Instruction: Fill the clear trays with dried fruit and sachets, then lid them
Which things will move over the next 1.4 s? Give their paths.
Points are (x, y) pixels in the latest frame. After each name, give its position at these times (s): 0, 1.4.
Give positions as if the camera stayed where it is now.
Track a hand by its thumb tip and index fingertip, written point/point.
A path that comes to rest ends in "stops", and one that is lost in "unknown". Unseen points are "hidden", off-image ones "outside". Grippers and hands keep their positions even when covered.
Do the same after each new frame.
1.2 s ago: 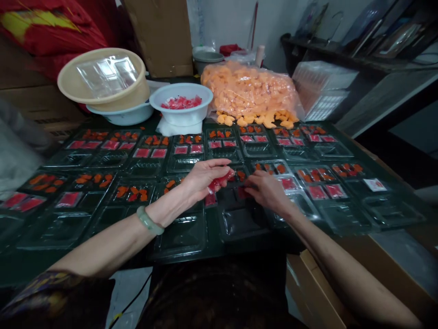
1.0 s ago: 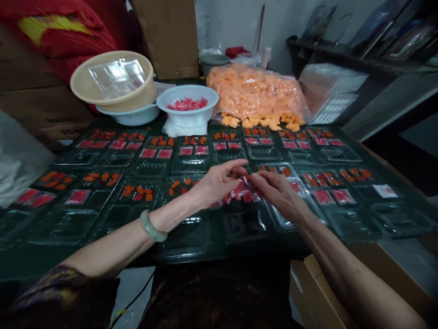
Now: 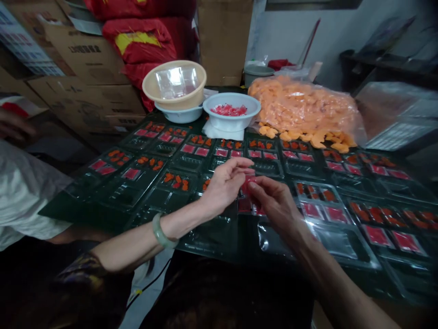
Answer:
red sachet: (248, 185) (217, 204)
left hand: (245, 176)/(250, 163) (219, 181)/(225, 172)
right hand: (246, 185)/(245, 193) (233, 188)/(233, 192)

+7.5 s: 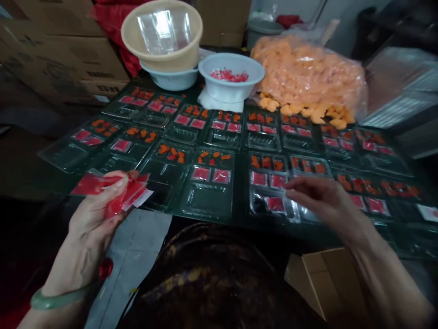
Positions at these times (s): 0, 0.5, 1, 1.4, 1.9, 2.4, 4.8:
bunch of red sachets: (113, 191) (103, 182) outside (46, 198) (57, 184) (75, 174) (234, 55)
red sachet: (275, 205) (277, 197) (237, 173) (173, 168) (169, 175) stops
left hand: (128, 180)/(122, 179) (120, 173)/(112, 168) (9, 172)/outside (58, 181)/(56, 182) (68, 169)/(68, 169) (78, 161)/(79, 162) (240, 53)/(235, 47)
right hand: (286, 193)/(284, 190) (276, 197)/(275, 203) (233, 174)/(233, 175) (173, 162)/(179, 171) (145, 149)/(147, 152) (131, 158)/(128, 154) outside

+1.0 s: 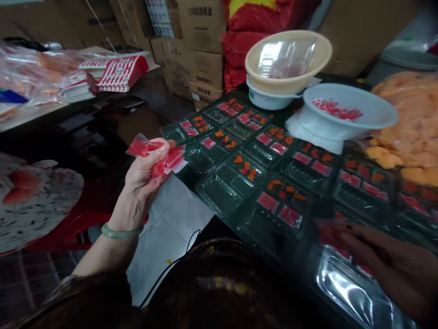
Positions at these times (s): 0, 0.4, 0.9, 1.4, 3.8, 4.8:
bunch of red sachets: (159, 156) (173, 170) (180, 162) (190, 159) (379, 95) hidden
red sachet: (332, 233) (249, 183) (240, 187) (240, 187) (240, 187) hidden
left hand: (171, 147)/(164, 145) (184, 162)/(180, 161) (190, 155)/(188, 154) (197, 151)/(195, 151) (389, 93)/(388, 86) outside
right hand: (329, 232)/(323, 231) (252, 179)/(253, 189) (237, 158)/(235, 160) (223, 161)/(222, 156) unknown

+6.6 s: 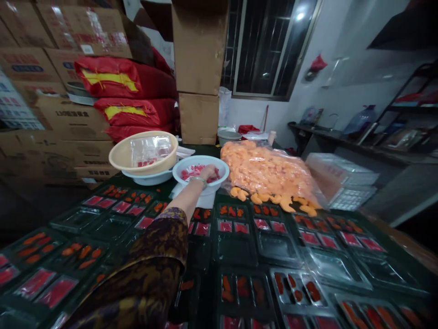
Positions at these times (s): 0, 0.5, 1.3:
white sachet: (234, 187) (271, 201) outside
left hand: (225, 168)/(223, 166) (278, 202)/(273, 204) outside

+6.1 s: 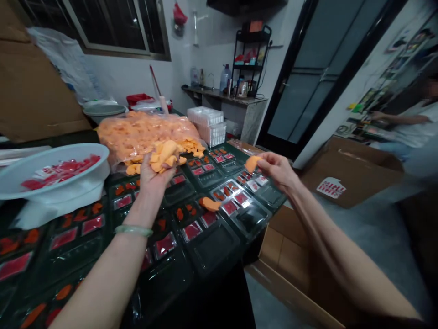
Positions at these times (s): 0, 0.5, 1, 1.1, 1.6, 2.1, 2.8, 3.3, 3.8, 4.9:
handful of orange dried fruit: (164, 155) (202, 178) (213, 188) (210, 187) (194, 187) (172, 190) (160, 186) (169, 187) (163, 187) (185, 186)
orange dried fruit piece: (253, 163) (267, 195) stops
orange dried fruit piece: hidden hidden (229, 174) (237, 173) (271, 187) stops
orange dried fruit piece: (211, 204) (211, 204) (211, 204) (211, 204) (211, 204) (207, 205) (203, 182) (205, 181) stops
orange dried fruit piece: hidden hidden hidden hidden hidden hidden hidden (178, 179) (214, 171) (214, 177)
left hand: (154, 151)/(161, 143) (195, 172)/(201, 166) (208, 182)/(216, 177) (204, 181)/(211, 177) (191, 181)/(194, 176) (167, 185)/(171, 178) (152, 180)/(159, 175) (164, 180)/(167, 176) (158, 179)/(163, 176) (180, 172)/(188, 175)
right hand: (255, 161)/(256, 159) (263, 191)/(261, 188) (232, 176)/(233, 182) (241, 175)/(242, 179) (277, 189)/(277, 189) (212, 208)/(213, 202) (203, 176)/(202, 178) (174, 178)/(180, 181) (213, 171)/(216, 172) (210, 161)/(214, 157)

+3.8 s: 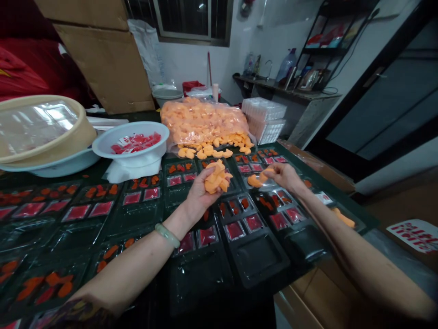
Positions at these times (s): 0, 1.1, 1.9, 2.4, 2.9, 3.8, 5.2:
handful of orange dried fruit: (217, 178) (237, 183) (252, 188) (250, 183) (246, 183) (251, 212) (281, 221)
orange dried fruit piece: hidden (272, 160) (275, 167) stops
orange dried fruit piece: hidden hidden (255, 176) (293, 166) (295, 169) (301, 179) (301, 179)
left hand: (215, 169)/(218, 167) (236, 167)/(242, 172) (263, 182)/(258, 166) (254, 173)/(254, 166) (248, 176)/(249, 167) (258, 202)/(263, 195) (284, 190)/(285, 207)
right hand: (265, 173)/(267, 174) (275, 163)/(279, 159) (262, 167)/(261, 170) (289, 156)/(296, 158) unknown

